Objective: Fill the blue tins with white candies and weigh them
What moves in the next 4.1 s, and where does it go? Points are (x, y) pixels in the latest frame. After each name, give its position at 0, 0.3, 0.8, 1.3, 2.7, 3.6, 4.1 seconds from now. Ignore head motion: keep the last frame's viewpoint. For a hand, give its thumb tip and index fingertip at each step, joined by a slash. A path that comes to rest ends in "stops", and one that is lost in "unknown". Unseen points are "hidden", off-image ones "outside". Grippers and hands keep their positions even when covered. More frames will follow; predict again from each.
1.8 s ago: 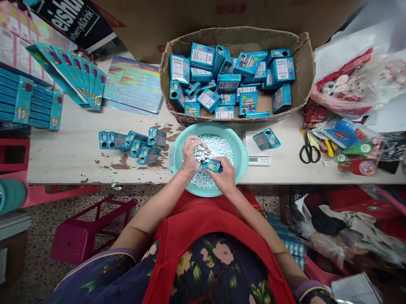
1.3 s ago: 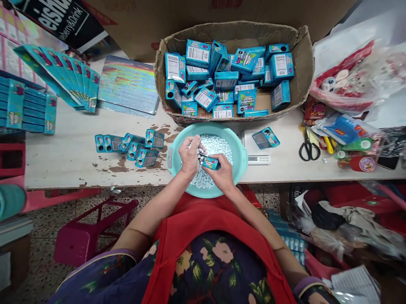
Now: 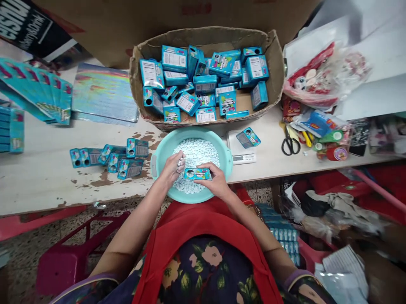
blue candy tin: (197, 174) (217, 176) (275, 159) stops
left hand: (186, 150)/(185, 157) (199, 158)/(196, 161) (196, 145)/(195, 155) (192, 140)/(193, 153) (196, 160)/(195, 163) (207, 155)/(204, 156) (241, 141)/(245, 141)
right hand: (194, 180)/(198, 168) (215, 185)/(220, 171) (273, 158)/(282, 160) (246, 141)/(255, 135) (248, 143)/(256, 138) (283, 165)/(288, 163) (271, 162)/(280, 159)

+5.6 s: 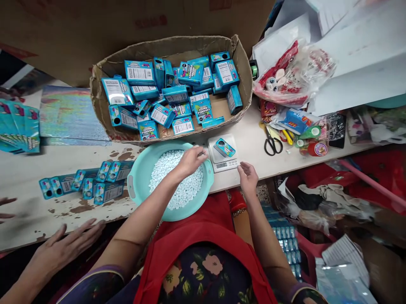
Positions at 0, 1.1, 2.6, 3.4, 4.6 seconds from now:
blue candy tin: (225, 148) (225, 148) (184, 178) (229, 147) (210, 164)
left hand: (207, 157)/(207, 158) (198, 171)/(197, 167) (146, 155)/(159, 165) (170, 132)/(174, 114) (165, 146)/(183, 144)
right hand: (239, 166)/(241, 163) (233, 172)/(235, 169) (182, 183)/(183, 172) (229, 153)/(237, 143) (208, 169)/(210, 157)

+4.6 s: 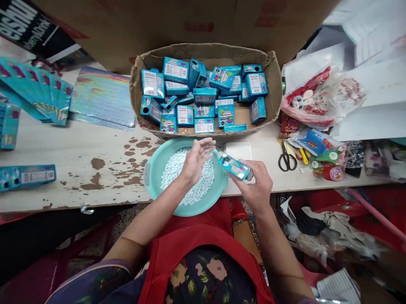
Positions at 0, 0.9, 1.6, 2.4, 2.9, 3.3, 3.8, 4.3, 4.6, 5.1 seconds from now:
blue candy tin: (234, 166) (153, 155) (100, 145) stops
blue candy tin: (205, 95) (205, 95) (213, 94) (214, 168) (211, 176) (194, 179) (195, 179) (195, 179) (196, 179) (210, 176)
left hand: (198, 142)/(212, 143) (153, 161)/(141, 152) (129, 161)/(120, 158) (200, 190)/(199, 187) (179, 162)/(181, 169) (176, 160)/(178, 166) (180, 160)/(180, 166) (180, 161)/(183, 171) (182, 161)/(186, 170) (187, 163)/(191, 164)
right hand: (231, 171)/(236, 160) (201, 147)/(209, 129) (205, 108)/(213, 100) (213, 178)/(220, 170) (208, 183)/(217, 172) (189, 183)/(193, 175) (188, 183)/(193, 173) (188, 184)/(192, 175) (189, 184)/(193, 174) (204, 180)/(210, 171)

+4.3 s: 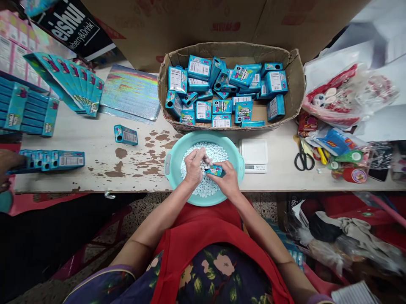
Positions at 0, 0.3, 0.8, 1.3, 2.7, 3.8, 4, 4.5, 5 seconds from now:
blue candy tin: (214, 170) (215, 170) (229, 167) (231, 164) (211, 167) (215, 166) (216, 167) (271, 152) (262, 149)
left hand: (205, 149)/(206, 159) (207, 149)/(209, 158) (207, 154)/(209, 156) (211, 190)/(209, 187) (198, 143)/(200, 154) (196, 144)/(196, 154) (200, 155)/(202, 154) (203, 166)/(202, 165) (203, 166)/(203, 166)
right hand: (207, 174)/(212, 165) (209, 174)/(213, 165) (224, 170)/(230, 162) (226, 167)/(234, 160) (205, 169)/(209, 162) (211, 171)/(216, 162) (212, 170)/(217, 160) (268, 155)/(279, 151) (285, 161)/(288, 159)

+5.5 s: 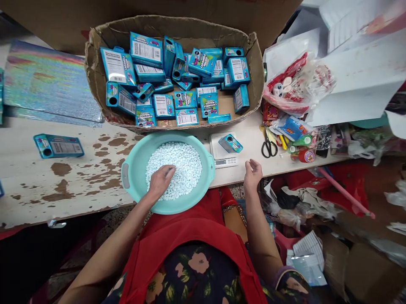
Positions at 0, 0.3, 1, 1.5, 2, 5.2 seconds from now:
blue candy tin: (231, 144) (231, 145) (183, 174) (190, 171) (233, 147) (82, 158)
left hand: (174, 169)/(175, 168) (182, 182)/(179, 181) (146, 155)/(156, 171) (134, 153)/(146, 156) (167, 172)/(168, 176) unknown
right hand: (248, 161)/(251, 160) (233, 156)/(244, 147) (175, 182)/(178, 169) (185, 179)/(190, 167) (231, 152)/(241, 144) (321, 131)/(317, 136)

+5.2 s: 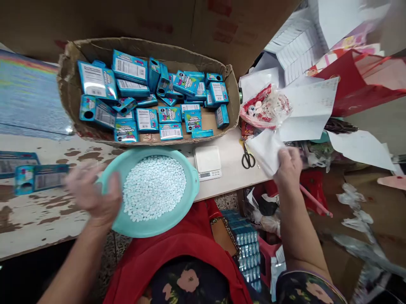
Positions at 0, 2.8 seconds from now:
white tissue: (266, 151) outside

